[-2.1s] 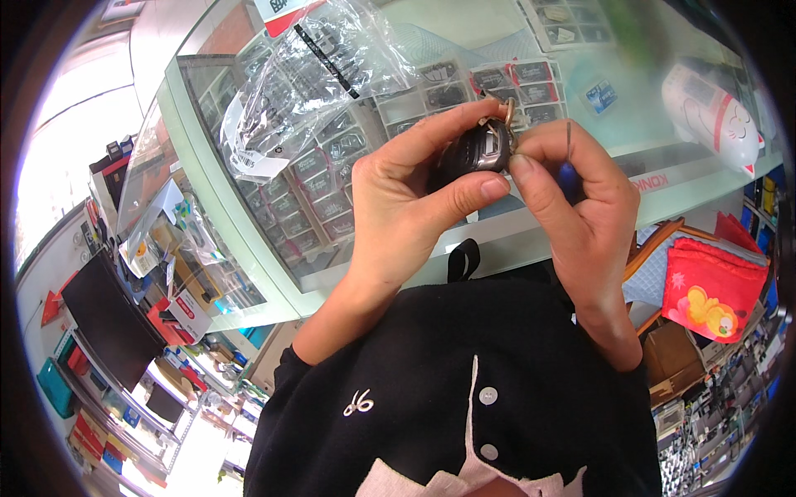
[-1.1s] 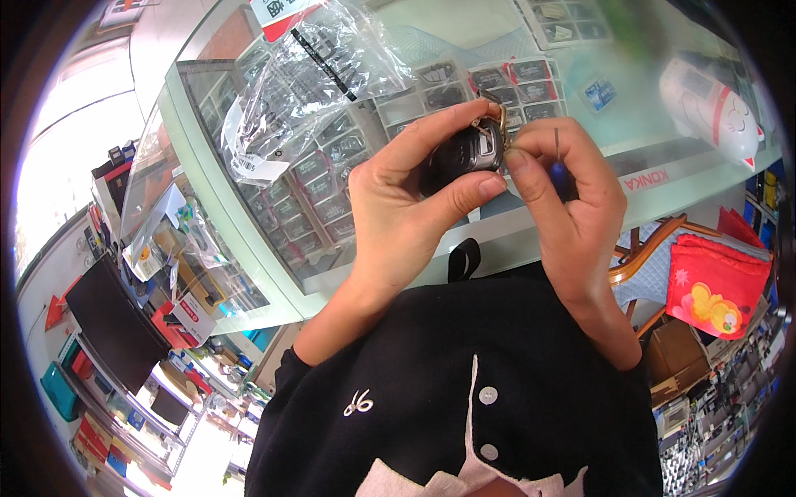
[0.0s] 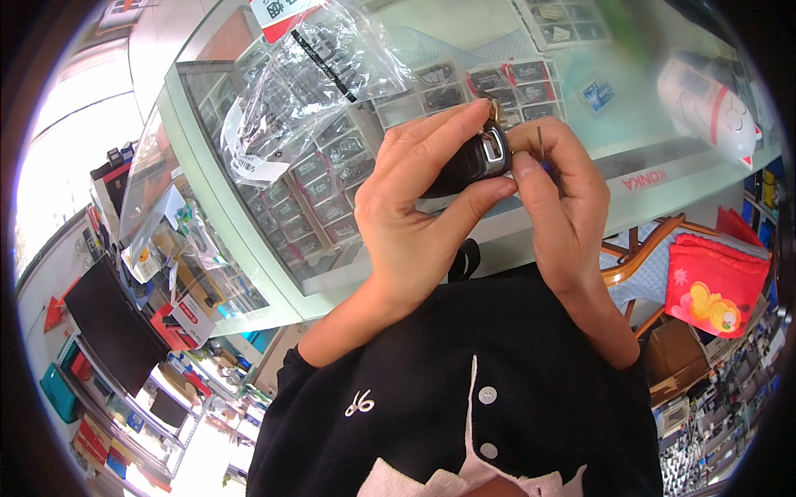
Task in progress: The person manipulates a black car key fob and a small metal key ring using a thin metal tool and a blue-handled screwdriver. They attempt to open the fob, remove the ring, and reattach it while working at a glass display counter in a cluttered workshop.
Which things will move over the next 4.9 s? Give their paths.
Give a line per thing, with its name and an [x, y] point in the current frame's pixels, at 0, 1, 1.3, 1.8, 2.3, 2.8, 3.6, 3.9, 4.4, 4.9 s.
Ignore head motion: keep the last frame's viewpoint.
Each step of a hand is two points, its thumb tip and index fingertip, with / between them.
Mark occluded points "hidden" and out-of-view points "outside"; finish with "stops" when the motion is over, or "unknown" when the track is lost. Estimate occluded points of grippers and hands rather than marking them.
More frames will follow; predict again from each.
black car key fob with key ring and keys: [478, 158] [498, 176] [509, 178] [505, 180] [500, 182] [500, 183] [506, 184] [517, 188] [517, 183] [495, 193]
small blue-handled screwdriver: [546, 165] [560, 167] [560, 170] [560, 175] [555, 179] [559, 190] [567, 191] [565, 174] [570, 181] [581, 201]
left hand: [506, 190]/[479, 112] [484, 178]/[477, 156] [489, 181]/[487, 159] [485, 180]/[482, 162] [479, 177]/[480, 158] [482, 177]/[482, 157] [489, 177]/[489, 161] [497, 188]/[500, 166] [503, 181]/[499, 145] [479, 154]/[490, 144]
right hand: [524, 152]/[516, 152] [528, 159]/[529, 152] [539, 161]/[531, 155] [532, 179]/[524, 170] [532, 181]/[528, 167] [531, 182]/[536, 164] [542, 182]/[540, 174] [540, 180]/[535, 178] [541, 181]/[540, 174] [530, 188]/[543, 171]

